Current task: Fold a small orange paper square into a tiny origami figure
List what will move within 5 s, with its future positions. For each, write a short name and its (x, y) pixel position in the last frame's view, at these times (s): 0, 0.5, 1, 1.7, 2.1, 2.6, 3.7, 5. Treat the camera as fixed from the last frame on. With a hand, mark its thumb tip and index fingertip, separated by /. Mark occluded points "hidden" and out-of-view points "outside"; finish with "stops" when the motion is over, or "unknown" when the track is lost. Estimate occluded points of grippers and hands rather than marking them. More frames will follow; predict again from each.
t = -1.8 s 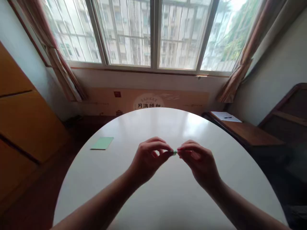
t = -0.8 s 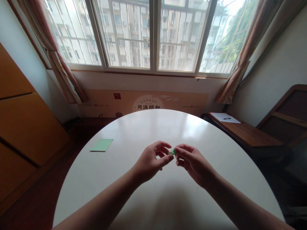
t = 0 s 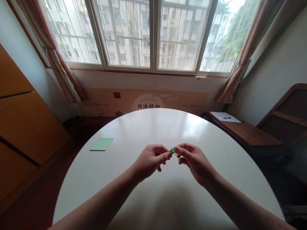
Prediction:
tiny green origami crane: (173, 151) (173, 150) (173, 150) (168, 145) (168, 148) (174, 142) (199, 124) (199, 123)
left hand: (174, 155)/(171, 160) (173, 154)/(170, 160) (174, 154)/(170, 159) (169, 149)/(166, 155) (168, 151)/(166, 156) (159, 142)/(161, 154) (160, 140)/(158, 150) (149, 135)/(150, 141)
right hand: (174, 148)/(175, 153) (176, 147)/(175, 151) (177, 146)/(176, 151) (176, 143)/(175, 147) (170, 151)/(170, 151) (178, 141)/(177, 144) (203, 122)/(204, 121) (209, 121)/(211, 120)

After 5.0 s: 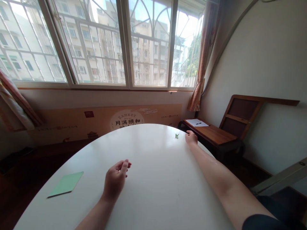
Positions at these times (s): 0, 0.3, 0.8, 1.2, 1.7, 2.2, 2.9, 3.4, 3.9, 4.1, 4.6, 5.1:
left hand: (129, 160)/(131, 166) (124, 162)/(127, 160) (118, 172)/(119, 161) (116, 171)/(114, 162) (114, 170)/(110, 163) (108, 169)/(103, 163) (108, 172)/(105, 167) unknown
right hand: (184, 132)/(185, 131) (183, 143)/(184, 139) (184, 160)/(186, 152) (186, 162)/(188, 153) (186, 163)/(187, 154) (186, 163)/(187, 154) (185, 162)/(187, 153) (190, 161)/(191, 157) unknown

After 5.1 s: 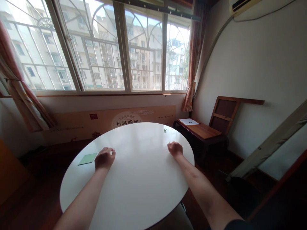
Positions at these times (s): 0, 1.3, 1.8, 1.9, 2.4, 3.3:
right hand: (168, 145)/(170, 144) (170, 142)/(172, 139) (168, 144)/(170, 137) (166, 145)/(169, 137) (165, 149)/(167, 140) (165, 150)/(166, 143)

